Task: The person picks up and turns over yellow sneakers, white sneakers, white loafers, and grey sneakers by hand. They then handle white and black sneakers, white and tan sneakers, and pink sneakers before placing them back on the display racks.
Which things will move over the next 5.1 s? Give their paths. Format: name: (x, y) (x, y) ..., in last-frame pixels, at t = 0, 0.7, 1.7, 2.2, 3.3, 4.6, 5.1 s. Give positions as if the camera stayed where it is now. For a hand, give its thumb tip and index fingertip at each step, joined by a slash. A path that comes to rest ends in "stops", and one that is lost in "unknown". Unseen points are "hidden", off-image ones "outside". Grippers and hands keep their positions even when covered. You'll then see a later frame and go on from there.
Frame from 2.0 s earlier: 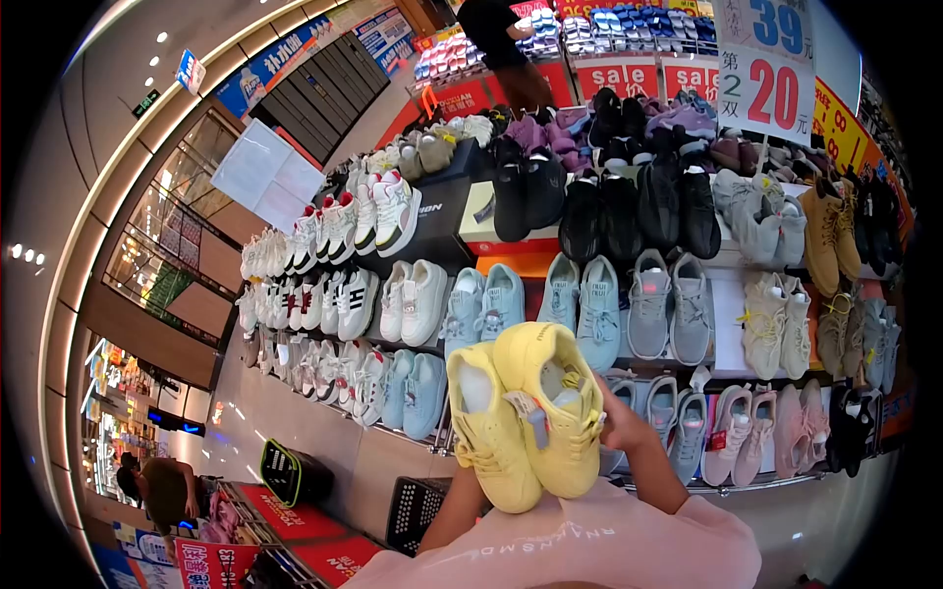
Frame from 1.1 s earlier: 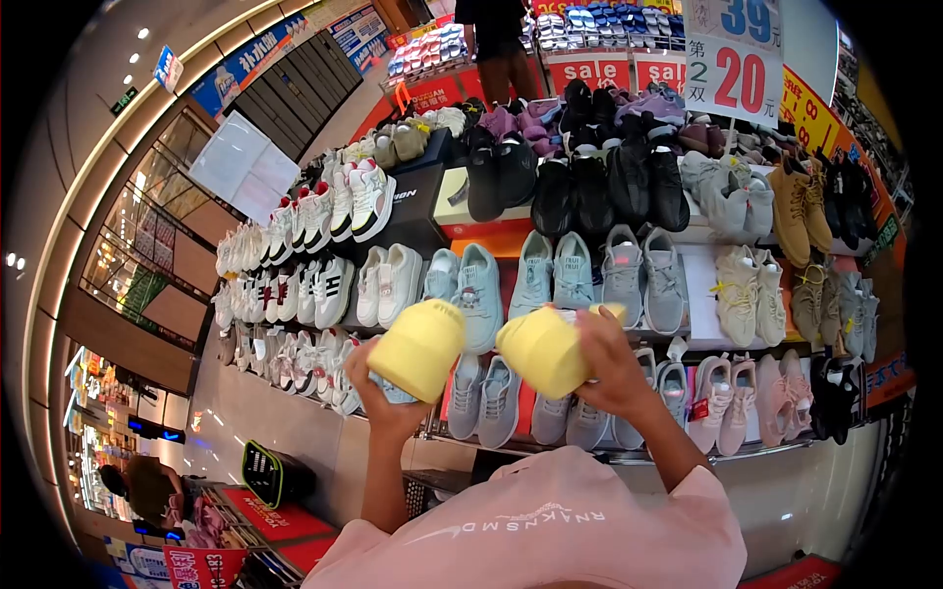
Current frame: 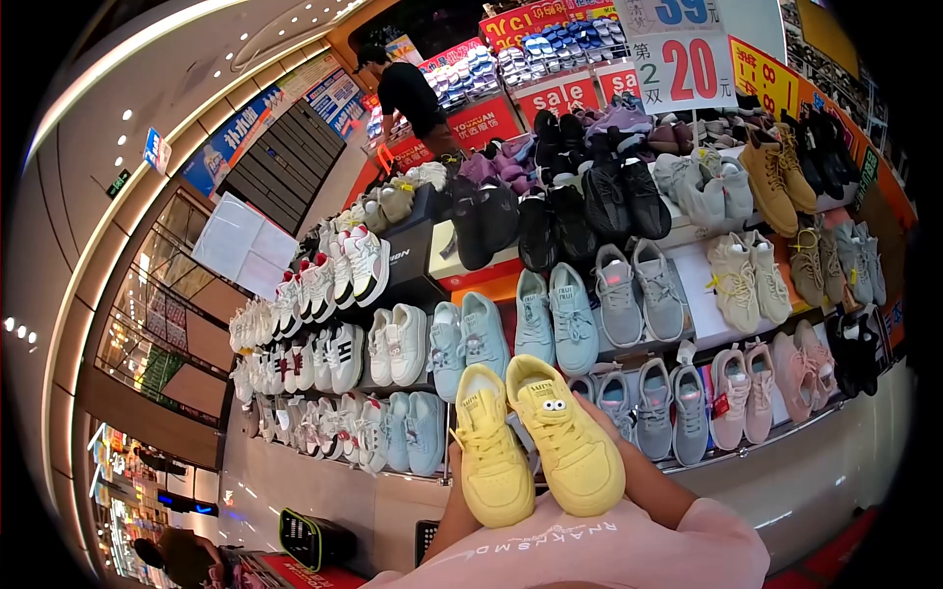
yellow sneaker: (492, 448) (518, 439) (514, 428) (508, 447) (500, 492) (503, 473) (503, 459)
yellow sneaker with cartoon charm: (566, 434) (569, 408) (568, 394) (551, 396) (506, 435) (470, 416) (474, 401)
left hand: (460, 433)/(493, 413) (482, 427)/(517, 415) (484, 428)/(513, 406) (402, 428)/(455, 407) (421, 451)/(435, 430) (393, 448)/(414, 428) (400, 429)/(426, 413)
right hand: (570, 393)/(544, 402) (585, 382)/(562, 370) (622, 441)/(576, 425) (621, 432)/(569, 414) (573, 438)/(561, 427) (523, 417)/(511, 411) (525, 400)/(516, 393)

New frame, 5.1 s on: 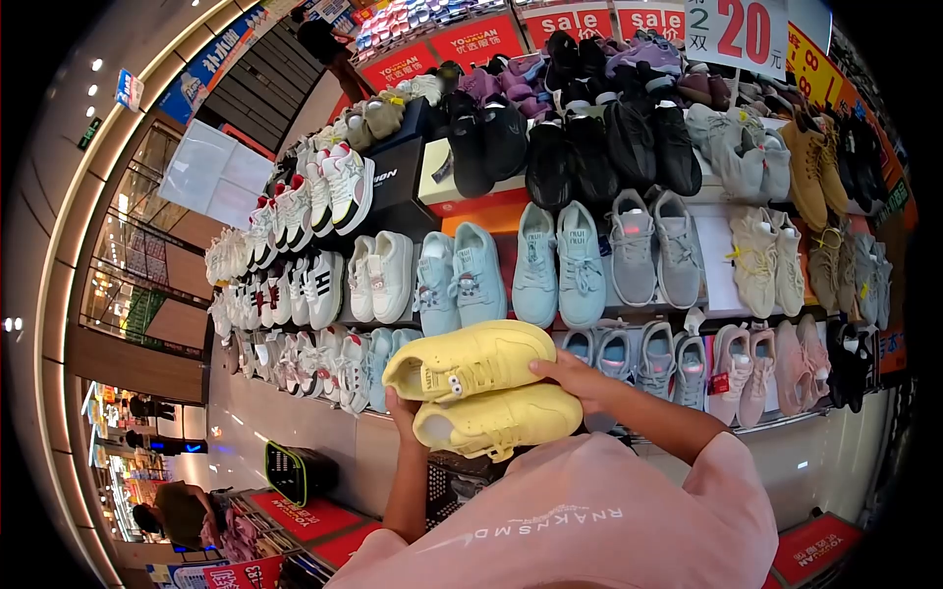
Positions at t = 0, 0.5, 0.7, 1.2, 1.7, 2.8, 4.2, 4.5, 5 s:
yellow sneaker: (497, 421) (480, 415) (473, 391) (404, 326) (378, 240) (382, 193) (386, 171) stops
yellow sneaker with cartoon charm: (470, 362) (485, 353) (480, 330) (421, 267) (414, 198) (427, 168) (426, 159) stops
black shopping basket with orange handle: (457, 489) (457, 489) (457, 489) (457, 489) (457, 489) (457, 489) (457, 489) (442, 514) (441, 516)
left hand: (384, 387)/(412, 365) (402, 332)/(429, 327) (399, 301)/(427, 299) (351, 223)/(377, 228) (378, 144)/(387, 163) (402, 211)/(390, 210) (489, 462)/(476, 439) (489, 516)/(470, 510) (489, 548)/(474, 543)
right hand: (529, 367)/(518, 354) (540, 378)/(528, 366) (528, 362)/(523, 342) (453, 308)/(441, 298) (419, 237)/(401, 237) (417, 203)/(434, 202) (574, 418)/(569, 386) (610, 438)/(613, 407) (578, 444)/(577, 415)

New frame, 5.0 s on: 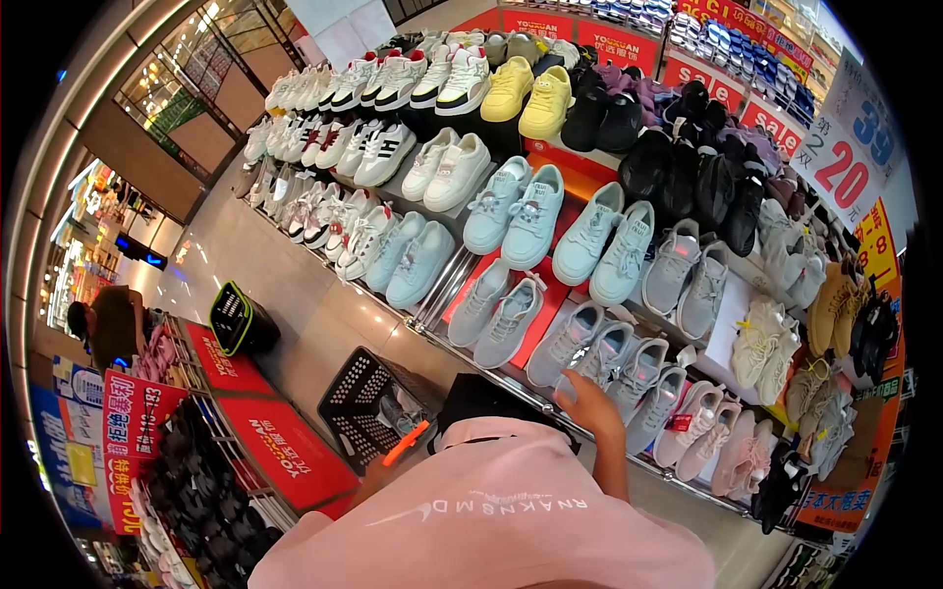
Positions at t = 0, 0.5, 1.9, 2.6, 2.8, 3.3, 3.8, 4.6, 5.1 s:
white sneaker: (430, 163) (430, 163) (422, 151) (423, 153) (425, 153) (372, 180) (370, 201) (400, 282) (431, 326)
white sneaker with price tag: (458, 172) (458, 172) (436, 168) (433, 124) (423, 139) (420, 190) (386, 187) (460, 246) (473, 275)
black shopping basket with orange handle: (377, 414) (367, 403) (352, 365) stops
left hand: (400, 471)/(386, 460) (378, 458)/(371, 445) (438, 156)/(418, 147) (435, 161)/(420, 147) (435, 161)/(421, 147) (362, 171)/(392, 174) (350, 212)/(379, 205) (393, 273)/(404, 255) (350, 257)/(410, 263)
right hand: (557, 396)/(567, 372) (572, 422)/(588, 403) (441, 172)/(470, 169) (427, 155)/(466, 132) (413, 173)/(463, 149) (452, 207)/(430, 191) (407, 219)/(414, 206) (463, 294)/(495, 251) (482, 337)/(487, 265)

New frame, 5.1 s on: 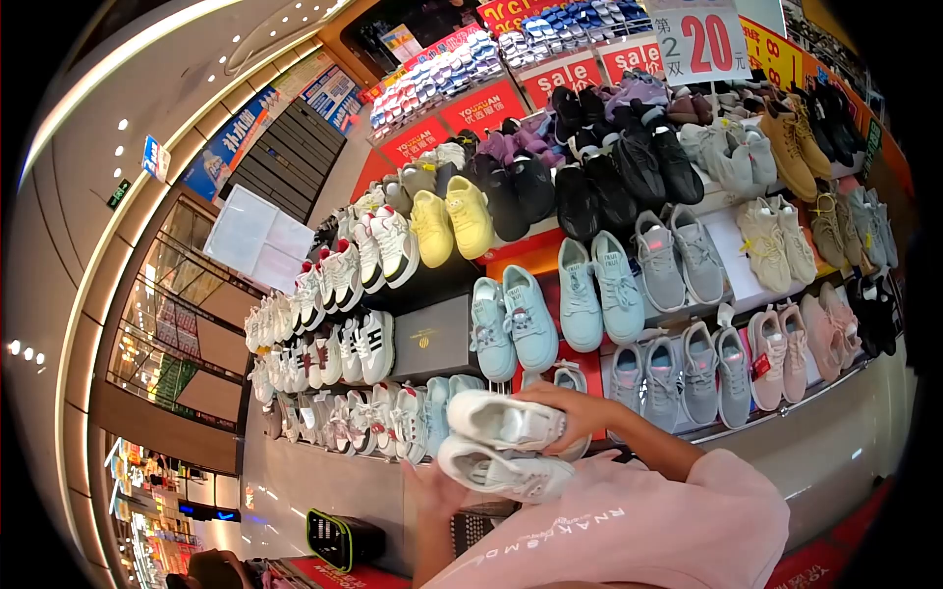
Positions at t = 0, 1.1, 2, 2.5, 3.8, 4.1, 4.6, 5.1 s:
white sneaker: (504, 471) (488, 473) (408, 467) (430, 458) (429, 395) (437, 366) (404, 340) (409, 333)
white sneaker with price tag: (507, 421) (503, 406) (431, 434) (437, 420) (427, 361) (427, 340) (433, 328) (436, 333)
left hand: (405, 460)/(455, 433) (420, 456)/(423, 430) (349, 453)/(371, 432) (372, 423)/(395, 416) (390, 336)/(402, 336) (411, 306)/(422, 313) (410, 363)/(385, 352) (415, 364)/(390, 348)
right hand: (549, 453)/(513, 400) (542, 432)/(522, 420) (436, 435)/(449, 417) (446, 427)/(456, 414) (431, 380)/(428, 382) (427, 357)/(421, 362) (430, 346)/(423, 351) (435, 362)/(437, 379)

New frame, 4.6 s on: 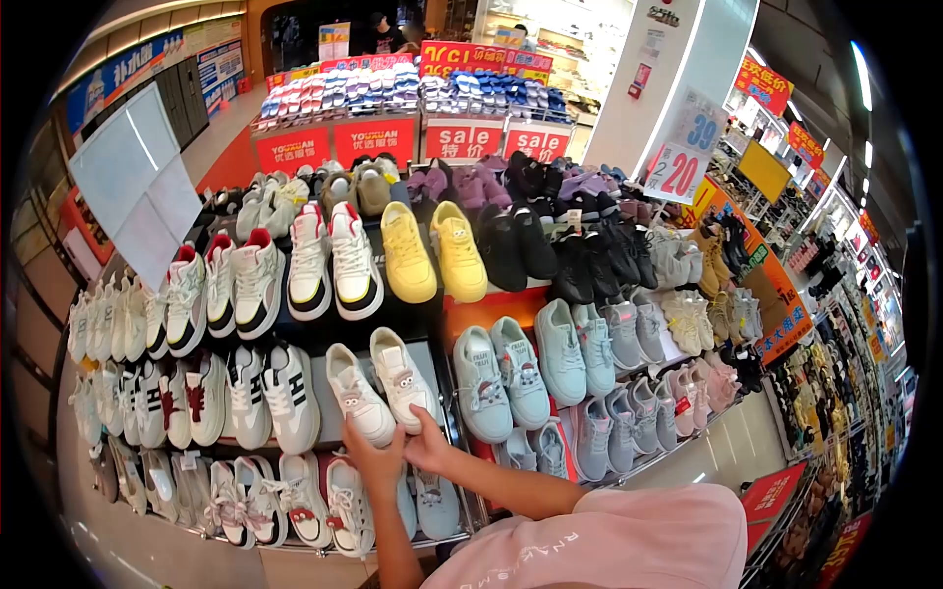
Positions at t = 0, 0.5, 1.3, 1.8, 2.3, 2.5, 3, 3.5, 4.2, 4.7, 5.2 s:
left hand: (393, 429)/(349, 413) (381, 427)/(342, 405) outside outside outside outside outside outside outside outside outside
right hand: (413, 405)/(391, 410) (406, 424)/(408, 446) (579, 465)/(573, 472) (603, 484)/(601, 490) (623, 486)/(620, 489) (597, 506)/(595, 510) (509, 584)/(508, 584) outside (323, 563)/(325, 569) (291, 544)/(292, 549) (187, 490)/(197, 478)

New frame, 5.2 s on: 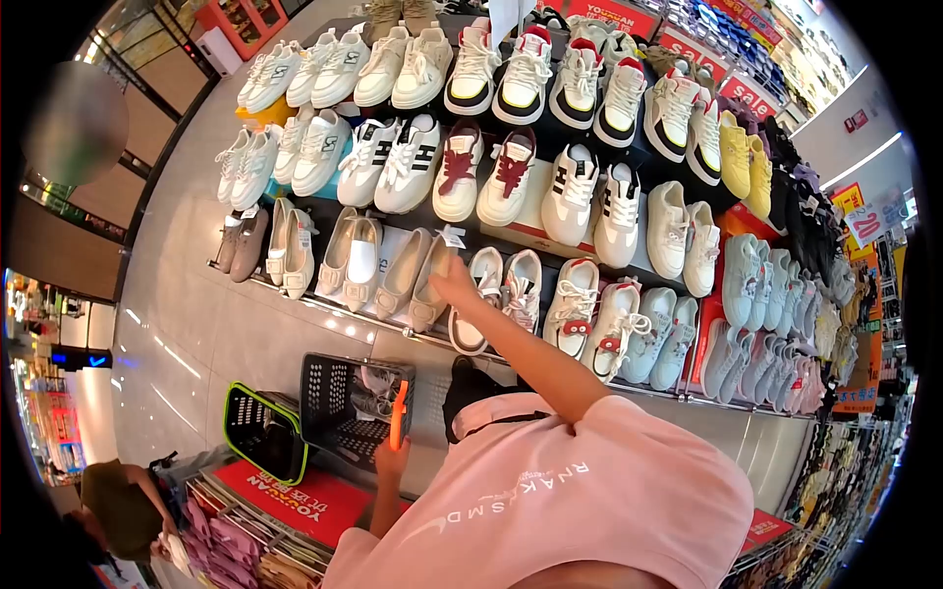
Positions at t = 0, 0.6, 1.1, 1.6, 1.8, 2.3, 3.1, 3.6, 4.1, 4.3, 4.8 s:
beige heeled pump with red sole: (401, 272) (402, 256) (405, 258) (483, 311) (528, 308) (585, 291) (561, 359) (509, 395) (412, 316) (421, 286) (419, 259)
beige heeled pump with red sole and price tag: (432, 283) (446, 275) (600, 239) (600, 320) (614, 327) (640, 327) (597, 360) (544, 376) (506, 329) (508, 337) (430, 328)
black shopping basket with orange handle: (355, 409) (338, 395) stops
left hand: (408, 440)/(398, 445) (405, 264)/(381, 246) (419, 269)/(410, 253) (478, 276)/(543, 287) (534, 271)/(588, 273) (649, 328)/(631, 301) (609, 368)/(593, 354) (560, 395)/(543, 371) (423, 311)/(414, 294) (416, 277)/(414, 268) (416, 263)/(409, 262)
right hand: (430, 273)/(443, 262) (460, 263)/(462, 241) (591, 260)/(627, 247) (597, 305)/(577, 290) (640, 302)/(614, 295) (663, 355)/(696, 319) (630, 349)/(633, 330) (574, 357)/(566, 336) (527, 310)/(512, 311) (513, 312)/(505, 309) (430, 299)/(426, 288)

